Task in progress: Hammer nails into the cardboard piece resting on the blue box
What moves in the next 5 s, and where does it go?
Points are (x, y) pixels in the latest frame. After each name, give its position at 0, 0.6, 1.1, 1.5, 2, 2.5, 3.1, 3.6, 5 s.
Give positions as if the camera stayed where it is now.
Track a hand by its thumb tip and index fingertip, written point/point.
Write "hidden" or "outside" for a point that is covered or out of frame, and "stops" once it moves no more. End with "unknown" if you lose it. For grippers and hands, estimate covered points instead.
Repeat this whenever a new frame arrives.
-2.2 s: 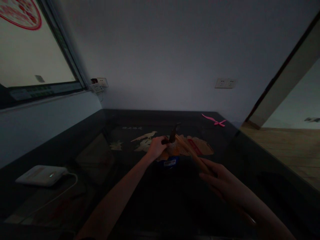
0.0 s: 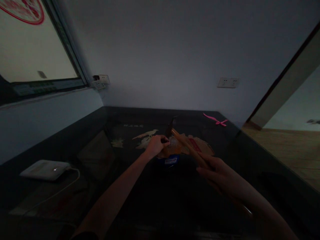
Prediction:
wooden-handled hammer: (194, 155) (194, 156) (199, 155) (208, 155) (211, 156) (210, 158) (210, 157) (209, 157) (205, 158)
left hand: (169, 144)/(168, 142) (169, 143)/(169, 141) (169, 144)/(169, 142) (169, 144)/(170, 143) (166, 143)/(166, 138) (168, 174)/(170, 172) (167, 172)/(167, 173) (177, 180)/(180, 180) (173, 140)/(173, 140)
right hand: (196, 169)/(190, 157) (196, 170)/(189, 158) (200, 171)/(195, 157) (209, 170)/(203, 158) (213, 172)/(205, 159) (212, 172)/(205, 160) (211, 172)/(204, 161) (210, 172)/(204, 160) (205, 172)/(201, 161)

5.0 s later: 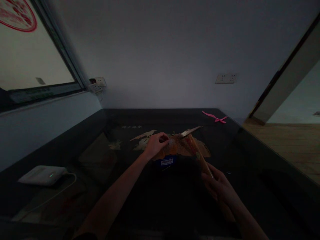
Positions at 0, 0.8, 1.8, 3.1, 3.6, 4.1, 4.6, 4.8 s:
wooden-handled hammer: (201, 158) (198, 151) (194, 154) (195, 156) stops
right hand: (201, 173)/(198, 161) (199, 168)/(192, 151) (197, 169)/(192, 156) (196, 171)/(192, 157) (197, 170)/(193, 156) stops

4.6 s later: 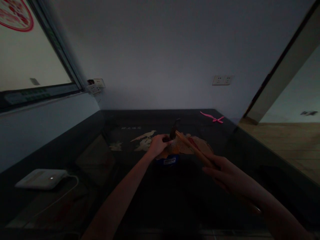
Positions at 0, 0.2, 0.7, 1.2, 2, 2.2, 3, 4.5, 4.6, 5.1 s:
wooden-handled hammer: (198, 154) (200, 153) (201, 152) (199, 153) (200, 152) (197, 156) (198, 152) (193, 153) stops
right hand: (202, 169)/(196, 155) (203, 167)/(198, 154) (204, 167)/(199, 154) (203, 168)/(198, 154) (204, 167)/(198, 154) (201, 170)/(195, 158) (201, 166)/(197, 153) (196, 168)/(189, 156) (195, 168)/(188, 156) (195, 169)/(187, 157)

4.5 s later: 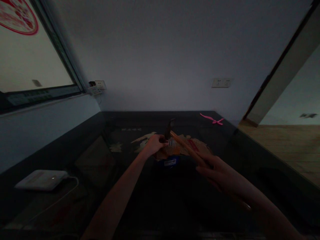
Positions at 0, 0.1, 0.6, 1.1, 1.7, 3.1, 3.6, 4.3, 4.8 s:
wooden-handled hammer: (193, 155) (192, 156) (192, 156) (191, 155) (191, 156) (195, 161) stops

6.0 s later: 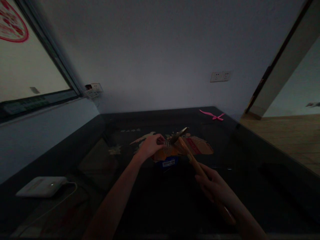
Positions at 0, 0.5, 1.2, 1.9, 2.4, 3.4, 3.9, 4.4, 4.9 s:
wooden-handled hammer: (193, 161) (193, 161) (193, 161) (206, 165) (216, 173) (217, 176) (216, 171) (210, 164) (208, 162)
small metal nail: hidden hidden hidden hidden hidden (176, 165) (172, 138) (171, 141) (171, 142)
left hand: (166, 146)/(165, 142) (170, 144)/(170, 144) (170, 145)/(170, 145) (168, 148)/(168, 143) (168, 177)/(167, 172) (172, 169)/(175, 167) (171, 140)/(172, 138) (170, 143)/(171, 142) (170, 143)/(171, 142)
right hand: (194, 175)/(191, 162) (194, 175)/(192, 163) (195, 175)/(191, 163) (208, 181)/(202, 164) (220, 197)/(212, 176) (220, 196)/(213, 177) (217, 189)/(213, 175) (212, 183)/(209, 171) (208, 181)/(206, 168)

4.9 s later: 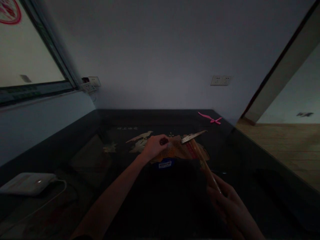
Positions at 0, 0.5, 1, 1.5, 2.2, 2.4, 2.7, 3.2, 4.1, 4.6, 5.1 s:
wooden-handled hammer: (205, 166) (203, 155) (197, 153) (195, 158) (197, 157) (195, 158) (195, 159) (195, 159) (195, 158) (193, 157) (193, 157)
right hand: (205, 186)/(202, 171) (204, 174)/(200, 157) (200, 173)/(196, 156) (198, 176)/(193, 159) (199, 175)/(194, 159) (199, 175)/(193, 160) (199, 176)/(194, 160) (198, 175)/(192, 161) stops

